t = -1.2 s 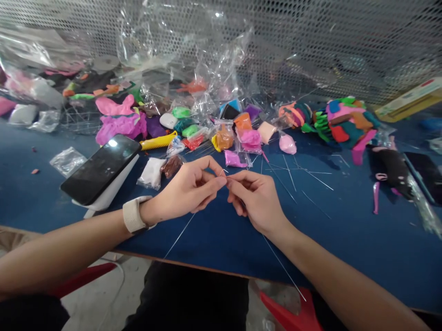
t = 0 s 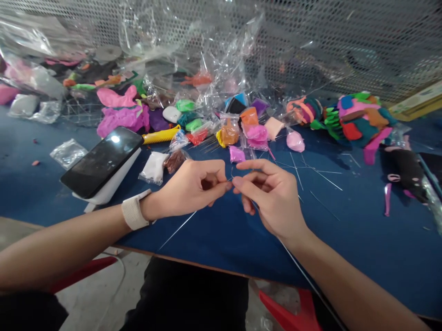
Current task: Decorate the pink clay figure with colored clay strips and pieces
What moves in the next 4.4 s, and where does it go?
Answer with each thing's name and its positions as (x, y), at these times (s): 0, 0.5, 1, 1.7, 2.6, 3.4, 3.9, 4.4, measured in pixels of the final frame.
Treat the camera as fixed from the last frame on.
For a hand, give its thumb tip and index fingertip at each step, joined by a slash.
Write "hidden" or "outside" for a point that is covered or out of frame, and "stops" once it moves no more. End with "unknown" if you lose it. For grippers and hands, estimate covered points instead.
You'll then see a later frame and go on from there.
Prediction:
thin silver wire: (193, 213) (204, 214) (196, 211) (192, 215) (190, 216) (185, 211) (186, 206) (176, 213)
thin silver wire: (278, 239) (272, 237) (277, 244) (245, 223) (276, 243) (258, 237) (252, 226) (259, 216)
left hand: (231, 186)/(218, 191) (235, 178)/(227, 172) (234, 164)/(220, 187) (222, 177)/(226, 186) (220, 175)/(219, 189) (234, 177)/(230, 174) (235, 178)/(231, 176) (247, 173)/(231, 173)
right hand: (225, 180)/(234, 171) (227, 176)/(232, 172) (225, 180)/(228, 177) (223, 177)/(236, 175) (223, 179)/(228, 180) (225, 184)/(232, 178) (224, 181)/(229, 181) (222, 182)/(230, 182)

